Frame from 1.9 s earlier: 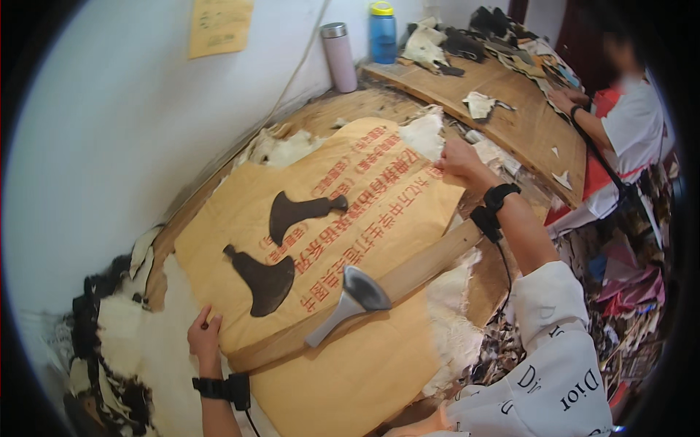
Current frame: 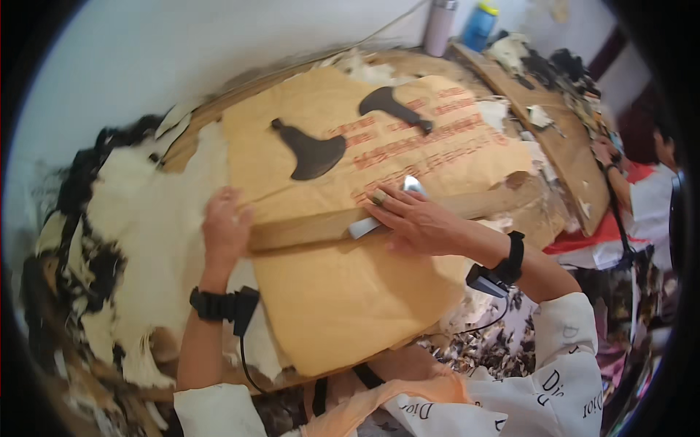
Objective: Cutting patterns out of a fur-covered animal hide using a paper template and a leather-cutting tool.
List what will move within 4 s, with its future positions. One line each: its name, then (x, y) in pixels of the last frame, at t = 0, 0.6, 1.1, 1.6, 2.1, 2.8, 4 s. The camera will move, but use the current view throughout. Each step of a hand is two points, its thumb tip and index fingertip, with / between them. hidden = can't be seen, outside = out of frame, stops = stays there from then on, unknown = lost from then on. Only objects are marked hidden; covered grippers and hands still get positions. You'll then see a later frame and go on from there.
silver-handled leather knife: (385, 213) (380, 208) (428, 195) (469, 197) (386, 242) (329, 204) (387, 255)
brown paper template with red print: (355, 213) (360, 227) (373, 208) (357, 198) (358, 195) (363, 179) (387, 183)
long wooden ruler: (366, 222) (355, 198) (373, 201) (365, 177) (329, 206) (303, 177) (310, 206)
left hand: (257, 217)/(244, 196) (299, 325)/(297, 313) (295, 336)/(296, 323) (318, 348)/(327, 330) (324, 354)/(333, 329) (320, 351)/(329, 332) (291, 335)/(299, 323)
right hand: (390, 234)/(371, 199) (400, 219)/(381, 206) (446, 217)/(431, 193) (471, 222)/(456, 197) (367, 262)/(353, 232) (316, 220)/(313, 201) (404, 281)/(397, 257)

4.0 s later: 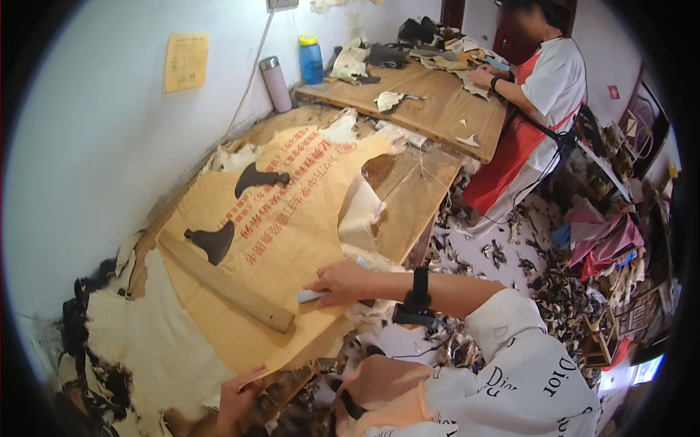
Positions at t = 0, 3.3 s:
silver-handled leather knife: (319, 293) (342, 153)
brown paper template with red print: (273, 240) (275, 265)
left hand: (260, 384)/(263, 373) (231, 372)/(218, 355)
right hand: (321, 305)/(308, 290) (340, 165)/(346, 165)

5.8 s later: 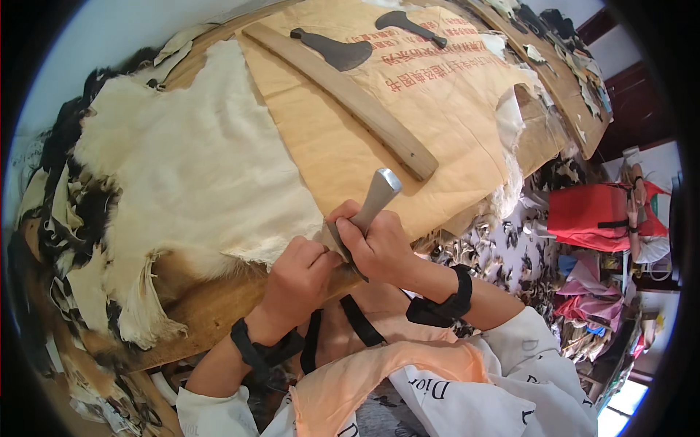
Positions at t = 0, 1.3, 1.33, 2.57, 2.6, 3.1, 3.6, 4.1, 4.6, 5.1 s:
silver-handled leather knife: (367, 211) (333, 168) (334, 163) (337, 145) (336, 145) (305, 108) (275, 73) (267, 54) (270, 53) (262, 48)
large fur hide piece with cream underside: (191, 175) (159, 170) (163, 168) (157, 161) (157, 162) (144, 156) (132, 100) (160, 120) (150, 104) (143, 114)
left hand: (328, 264)/(338, 255) (273, 238)/(281, 233) (255, 235)/(262, 229) (286, 183)/(282, 170) (286, 183)/(283, 171) (257, 161)/(259, 155) (188, 117)/(200, 117) (138, 117)/(129, 105) (252, 100)/(240, 92) (236, 81)/(235, 80)
right hand: (343, 221)/(335, 220) (312, 182)/(311, 173) (311, 177)/(309, 171) (315, 153)/(313, 159) (315, 152)/(314, 158) (289, 120)/(289, 126) (264, 85)/(265, 89) (254, 63)/(254, 68) (257, 66)/(260, 73) (250, 61)/(250, 64)

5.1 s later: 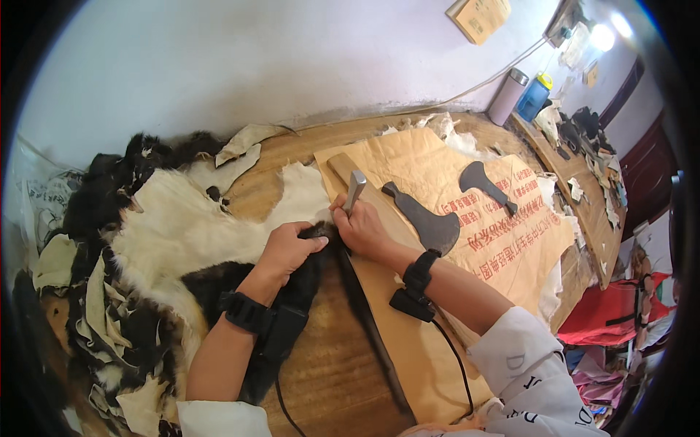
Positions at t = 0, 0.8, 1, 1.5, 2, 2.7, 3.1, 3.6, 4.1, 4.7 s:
silver-handled leather knife: (352, 197) (331, 143) (327, 140) (341, 133) (345, 158) (473, 162) (476, 202) (504, 209) (502, 201) (497, 202)
brown paper template with red print: (448, 257) (448, 257) (448, 257) (448, 257) (448, 257) (448, 257) (448, 257) (448, 257) (432, 274) (429, 278)
large fur hide piece with cream underside: (219, 262) (228, 208) (213, 217) (217, 290) (223, 300) (108, 157) (136, 184) (146, 189) stops
fur hide pattern piece: (551, 293) (551, 293) (551, 293) (551, 293) (551, 293) (551, 293) (551, 293) (551, 293) (537, 340) (544, 331)
left hand: (325, 239)/(318, 228) (230, 155)/(230, 150) (209, 159)/(208, 152) (196, 320)/(183, 284) (291, 392)/(251, 343) (59, 194)/(44, 178) (140, 214)/(133, 204) (304, 245)/(303, 248) (340, 234)/(333, 247) (327, 231)/(315, 238)
right hand: (338, 211)/(337, 212) (318, 161)/(319, 158) (313, 149)/(312, 150) (325, 144)/(330, 155) (340, 168)/(356, 168) (465, 170)/(477, 176) (469, 214)/(483, 214) (498, 219)/(507, 220) (503, 210)/(500, 191) (497, 212)/(495, 193)

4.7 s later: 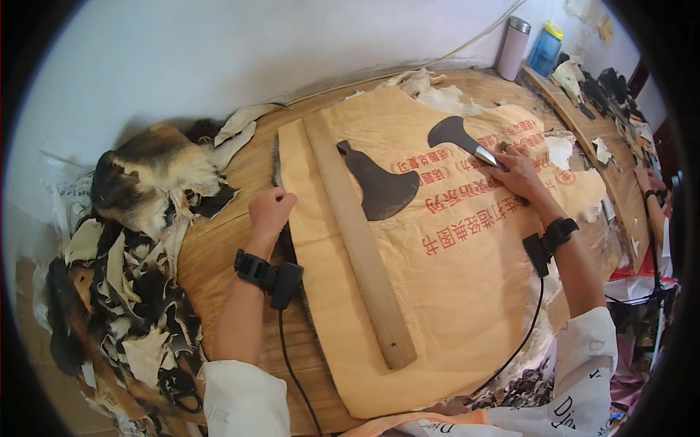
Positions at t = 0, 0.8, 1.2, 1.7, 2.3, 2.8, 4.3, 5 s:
silver-handled leather knife: (491, 160) (463, 156) (532, 153) (565, 178) (565, 190) (581, 188) (441, 149) (359, 190)
brown paper template with red print: (416, 246) (406, 239) (458, 210) (443, 188) (439, 192) (435, 203) (397, 236) (397, 236)
fur hide pattern piece: (541, 322) (518, 332) (521, 262) (498, 264) (496, 269) (503, 282) (512, 295) (512, 295)
left hand: (291, 196)/(284, 204) (260, 236)/(258, 238) (378, 222)/(372, 231) (505, 170)/(478, 146) (517, 195)/(499, 166) (530, 203)/(513, 168) (470, 312)/(452, 281) (467, 382)/(438, 345)
right hand: (491, 171)/(489, 150) (474, 171)/(484, 167) (537, 166)/(535, 161) (564, 183)/(563, 180) (565, 199)/(563, 198) (582, 195)/(582, 196) (443, 159)/(447, 152) (363, 208)/(345, 186)

